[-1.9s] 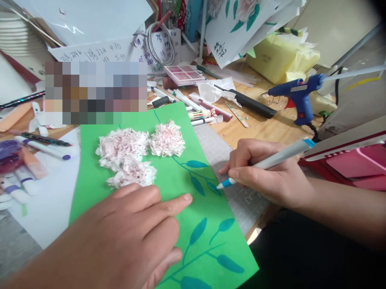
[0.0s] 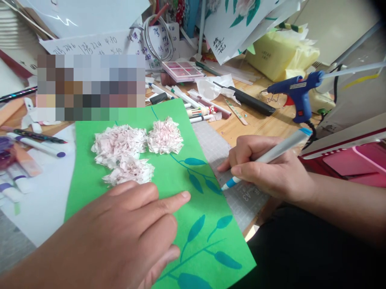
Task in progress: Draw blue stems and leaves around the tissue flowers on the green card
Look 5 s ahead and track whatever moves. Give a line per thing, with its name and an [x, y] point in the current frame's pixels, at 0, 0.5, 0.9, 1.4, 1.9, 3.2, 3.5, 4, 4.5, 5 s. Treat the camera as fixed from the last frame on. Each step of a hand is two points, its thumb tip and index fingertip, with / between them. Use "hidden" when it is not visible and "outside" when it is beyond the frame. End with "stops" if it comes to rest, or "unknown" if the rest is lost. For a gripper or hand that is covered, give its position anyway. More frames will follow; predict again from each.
white and blue marker pen: [268, 157] [268, 160] [269, 161] [267, 160] [256, 136] [212, 154] [219, 154] [213, 159] [213, 154] [213, 154]
left hand: [162, 232]/[185, 224] [173, 235]/[184, 225] [174, 235]/[187, 220] [174, 236]/[175, 237] [164, 221]/[168, 216] [155, 204]/[167, 209] [155, 209]/[156, 221] [153, 215]/[156, 225] [161, 218]/[160, 222] [158, 221]/[154, 229]
right hand: [229, 170]/[253, 177] [229, 167]/[251, 178] [230, 171]/[254, 182] [229, 169]/[251, 179] [224, 133]/[230, 139] [180, 157]/[192, 159] [188, 160]/[200, 165] [183, 163]/[195, 167] [181, 157]/[194, 162] [182, 156]/[194, 160]

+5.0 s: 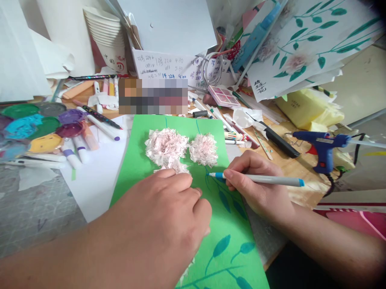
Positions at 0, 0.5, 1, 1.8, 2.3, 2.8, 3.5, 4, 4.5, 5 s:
white and blue marker pen: [257, 179] [265, 185] [265, 189] [262, 183] [259, 179] [261, 180] [255, 179] [257, 180] [261, 182] [259, 182]
left hand: [189, 225]/[191, 231] [186, 221]/[192, 229] [186, 219]/[192, 229] [196, 219]/[191, 231] [200, 222]/[192, 230] [200, 217]/[191, 227] [202, 220]/[193, 231] [195, 220]/[194, 225] [194, 215]/[196, 222] [203, 219]/[197, 223]
right hand: [224, 172]/[235, 179] [230, 180]/[242, 189] [229, 186]/[242, 196] [228, 177]/[240, 187] [227, 172]/[238, 180] [226, 174]/[237, 184] [225, 174]/[235, 183] [226, 176]/[236, 185] [227, 179]/[237, 187] [228, 178]/[239, 188]

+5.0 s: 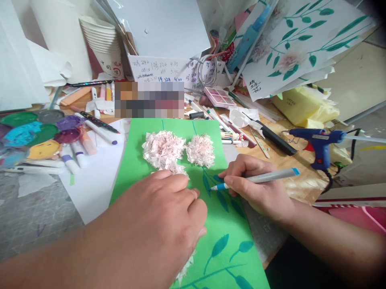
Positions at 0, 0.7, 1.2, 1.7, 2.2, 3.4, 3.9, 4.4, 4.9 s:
left hand: [200, 219]/[195, 223] [201, 219]/[195, 222] [199, 221]/[192, 224] [200, 220]/[193, 225] [201, 219]/[195, 222] [190, 220]/[194, 225] [201, 218]/[193, 224] [199, 221]/[203, 211] [203, 224]/[202, 212]
right hand: [224, 177]/[236, 186] [222, 174]/[233, 182] [224, 173]/[235, 181] [226, 177]/[238, 185] [222, 168]/[232, 176] [226, 179]/[239, 190] [225, 184]/[238, 195] [223, 173]/[235, 182] [227, 184]/[241, 194]

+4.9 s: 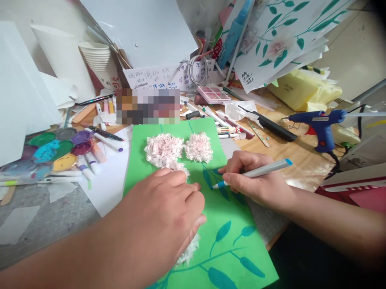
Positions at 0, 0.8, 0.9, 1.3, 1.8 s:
white and blue marker pen: [253, 173] [271, 145] [298, 134] [384, 259] [332, 283]
left hand: [203, 213]/[204, 203] [200, 209]/[198, 207] [200, 203]/[196, 201] [116, 186]/[98, 196] outside/[117, 282]
right hand: [223, 176]/[237, 183] [244, 145]/[260, 152] [269, 129]/[283, 137] [340, 257]/[314, 253] outside/[284, 268]

